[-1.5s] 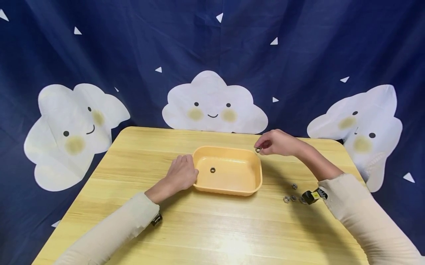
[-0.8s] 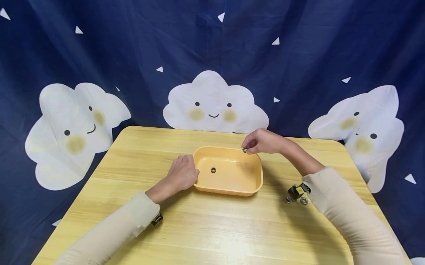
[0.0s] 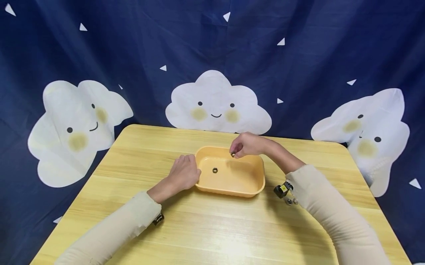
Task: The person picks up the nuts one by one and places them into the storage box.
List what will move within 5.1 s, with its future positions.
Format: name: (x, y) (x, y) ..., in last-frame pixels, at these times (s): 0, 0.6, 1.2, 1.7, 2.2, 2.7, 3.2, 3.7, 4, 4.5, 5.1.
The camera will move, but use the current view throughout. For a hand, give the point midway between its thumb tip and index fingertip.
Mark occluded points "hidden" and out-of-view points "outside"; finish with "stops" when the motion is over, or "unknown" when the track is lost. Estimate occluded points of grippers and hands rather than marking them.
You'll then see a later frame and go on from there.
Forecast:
dark metal hex nut: (233, 155) (225, 158) (220, 163) (216, 165) (217, 167) stops
right hand: (233, 156) (225, 159) (219, 163) (216, 166) (217, 168) (219, 168) (219, 169) (225, 165) (224, 166) (231, 166) (249, 164)

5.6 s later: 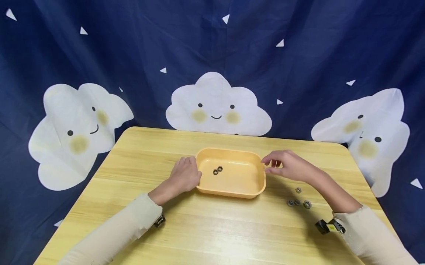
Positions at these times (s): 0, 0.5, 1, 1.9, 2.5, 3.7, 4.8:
large silver hex nut: (307, 204) (307, 204) (307, 204) (307, 204) (308, 204) (309, 199) (305, 177)
right hand: (264, 167) (277, 173) (289, 180) (302, 202) (306, 209) (308, 204) (304, 179)

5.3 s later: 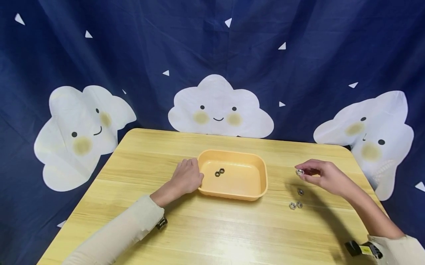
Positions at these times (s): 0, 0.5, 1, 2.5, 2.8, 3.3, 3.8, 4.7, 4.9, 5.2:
large silver hex nut: (300, 172) (289, 163) (281, 158) (256, 150) (250, 149) (241, 152) (234, 159) (228, 164) (227, 166) (228, 169)
right hand: (298, 173) (287, 164) (280, 160) (255, 152) (249, 152) (240, 154) (233, 161) (227, 167) (227, 169) (231, 173)

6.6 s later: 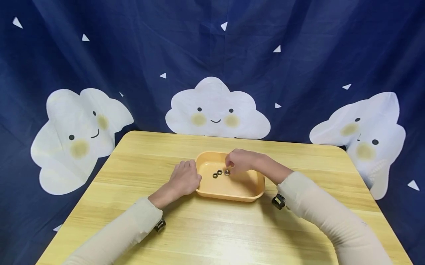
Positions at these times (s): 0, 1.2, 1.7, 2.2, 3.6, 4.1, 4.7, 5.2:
right hand: (229, 172) (251, 165) (266, 167) (279, 171) (294, 194) stops

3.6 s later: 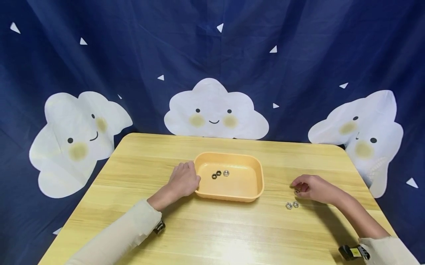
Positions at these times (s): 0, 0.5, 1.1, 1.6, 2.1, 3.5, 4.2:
small silver hex nut: (297, 192) (297, 192) (296, 191) (296, 190) (291, 185) (283, 172) (274, 166)
right hand: (293, 193) (295, 196) (296, 195) (296, 194) (292, 189) (282, 174) (274, 168)

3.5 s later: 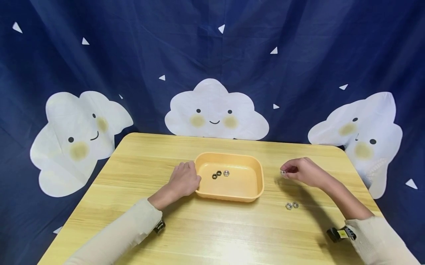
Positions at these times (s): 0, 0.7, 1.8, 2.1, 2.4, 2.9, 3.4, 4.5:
small silver hex nut: (283, 172) (274, 166) (257, 162) (253, 160) (250, 159) (241, 161) (232, 163) (220, 177)
right hand: (283, 174) (274, 168) (257, 163) (253, 162) (249, 161) (241, 163) (231, 166) (221, 177)

